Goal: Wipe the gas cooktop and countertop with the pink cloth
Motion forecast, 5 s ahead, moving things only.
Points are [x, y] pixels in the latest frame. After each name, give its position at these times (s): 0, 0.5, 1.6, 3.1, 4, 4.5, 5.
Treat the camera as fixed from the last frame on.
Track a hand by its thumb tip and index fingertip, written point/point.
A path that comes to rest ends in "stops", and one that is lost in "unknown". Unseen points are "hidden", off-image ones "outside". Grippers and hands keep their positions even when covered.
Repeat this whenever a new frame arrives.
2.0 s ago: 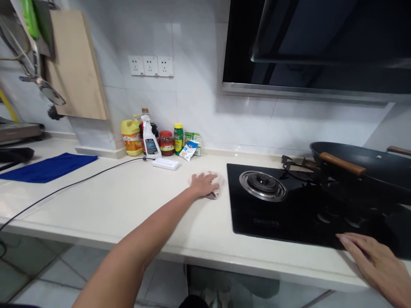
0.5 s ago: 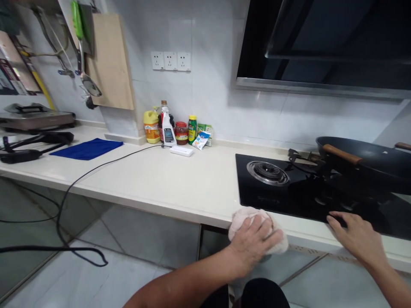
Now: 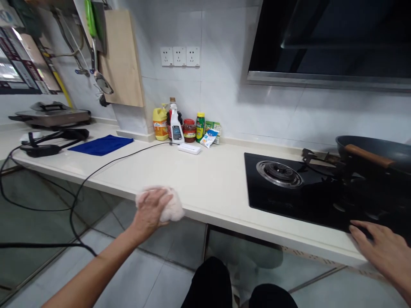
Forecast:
pink cloth: [161, 204] [112, 191] [303, 244] [110, 190] [226, 218] [300, 234] [301, 239]
left hand: [167, 217]/[172, 198] [117, 197]/[119, 182] [318, 249]/[328, 239] [114, 193]/[117, 180] [235, 221]/[244, 213] [323, 241]/[327, 233] [297, 243]/[309, 214]

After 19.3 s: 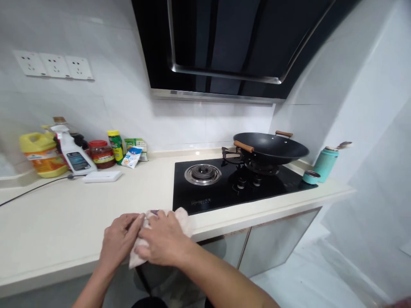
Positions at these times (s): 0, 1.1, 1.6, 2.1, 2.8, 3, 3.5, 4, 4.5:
pink cloth: [161, 233] [239, 187] [223, 191] [228, 169] [208, 195] [197, 208] [218, 198] [231, 203] [195, 200]
right hand: [139, 248]/[145, 233] [241, 183]/[240, 186] [215, 194]/[217, 189] [225, 167]/[223, 163] [195, 201]/[201, 195] [189, 217]/[192, 211] [221, 187]/[217, 189] [249, 191]/[247, 183] [181, 203]/[185, 196]

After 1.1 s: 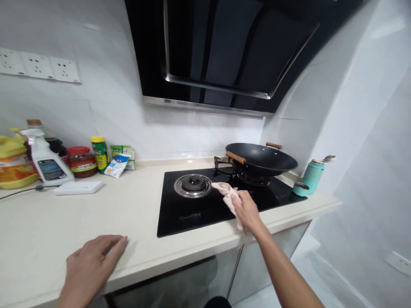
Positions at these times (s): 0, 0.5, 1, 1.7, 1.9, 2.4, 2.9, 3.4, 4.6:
pink cloth: [231, 201] [214, 205] [221, 181] [198, 210] [186, 225] [209, 214] [223, 219] [184, 216] [269, 205]
right hand: [234, 197]/[232, 200] [206, 208]/[208, 203] [217, 179]/[216, 174] [184, 217]/[191, 210] [176, 237]/[181, 229] [213, 202]/[208, 203] [241, 206]/[240, 197] [168, 220]/[174, 211] [266, 199]/[269, 196]

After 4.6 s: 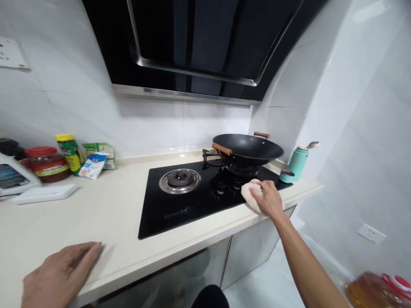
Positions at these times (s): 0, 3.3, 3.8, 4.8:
pink cloth: [255, 195] [190, 234] [121, 260] [182, 226]
left hand: [98, 247]/[99, 252] [99, 248]/[101, 251] [84, 250]/[92, 252] [164, 254]/[167, 235]
right hand: [252, 189]/[255, 186] [174, 234]/[184, 227] [114, 244]/[119, 245] [192, 215]/[194, 200]

